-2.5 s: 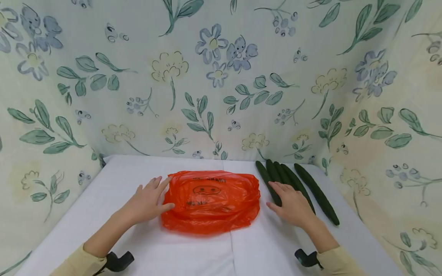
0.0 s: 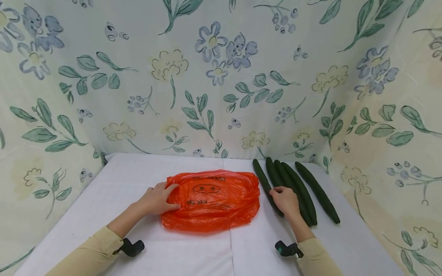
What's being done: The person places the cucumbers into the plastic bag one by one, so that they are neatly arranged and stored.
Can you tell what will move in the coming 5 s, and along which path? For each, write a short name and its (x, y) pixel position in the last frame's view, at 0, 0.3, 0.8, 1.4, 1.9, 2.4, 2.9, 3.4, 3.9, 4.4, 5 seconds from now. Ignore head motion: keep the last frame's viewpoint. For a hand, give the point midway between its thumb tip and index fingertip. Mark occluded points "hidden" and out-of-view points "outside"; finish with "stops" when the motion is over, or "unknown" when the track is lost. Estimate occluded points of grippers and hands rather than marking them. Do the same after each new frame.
slender dark green cucumber: (267, 188) (267, 187) (266, 187) (264, 187) (264, 186) (264, 188) (267, 188) (274, 185) (270, 181) (261, 178) (244, 177)
right hand: (277, 192) (279, 191) (274, 194) (272, 196) (272, 196) (272, 196) (274, 193) (279, 185) (274, 181) (265, 180) (256, 182)

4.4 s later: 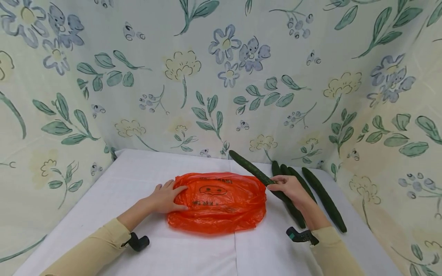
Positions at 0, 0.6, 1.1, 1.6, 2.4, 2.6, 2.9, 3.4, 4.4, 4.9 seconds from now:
slender dark green cucumber: (268, 182) (251, 179) (240, 180) (232, 185) (229, 185) (228, 184) (227, 184) stops
right hand: (272, 183) (263, 185) (254, 186) (248, 190) (242, 188) (242, 187) (241, 187) (239, 186) (244, 189) (245, 188)

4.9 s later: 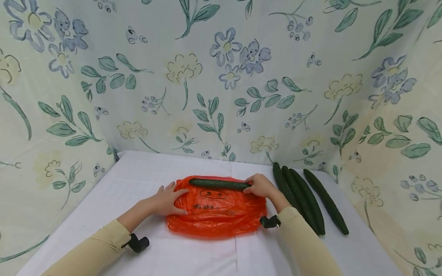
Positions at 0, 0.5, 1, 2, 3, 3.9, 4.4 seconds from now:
right hand: (246, 189) (244, 185) (245, 190) (250, 191) (253, 190) (263, 186) (276, 188)

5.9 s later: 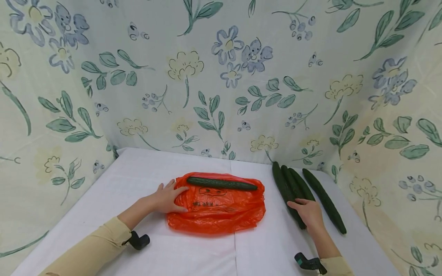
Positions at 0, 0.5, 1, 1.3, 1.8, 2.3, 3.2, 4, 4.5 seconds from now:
curved dark green cucumber: (287, 195) (286, 195) (286, 196) (286, 196) (285, 197) (285, 197) (288, 201) (280, 202) (278, 201)

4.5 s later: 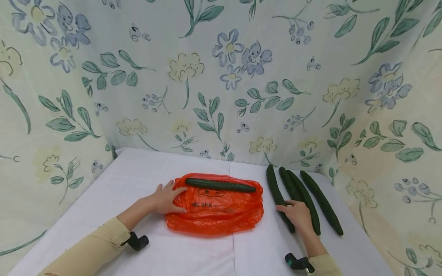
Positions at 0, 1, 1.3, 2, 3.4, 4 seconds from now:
curved dark green cucumber: (278, 199) (277, 199) (278, 198) (278, 194) (259, 186) (241, 185)
right hand: (287, 205) (284, 203) (284, 201) (284, 197) (268, 191) (251, 190)

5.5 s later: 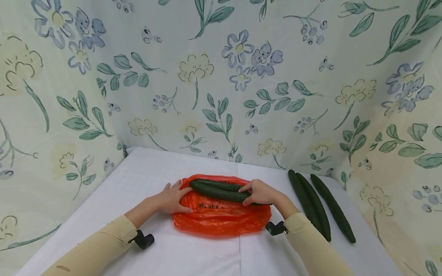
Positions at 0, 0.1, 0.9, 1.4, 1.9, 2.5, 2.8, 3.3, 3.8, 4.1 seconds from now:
right hand: (243, 200) (243, 200) (243, 199) (242, 197) (240, 196) (260, 187) (265, 190) (268, 195) stops

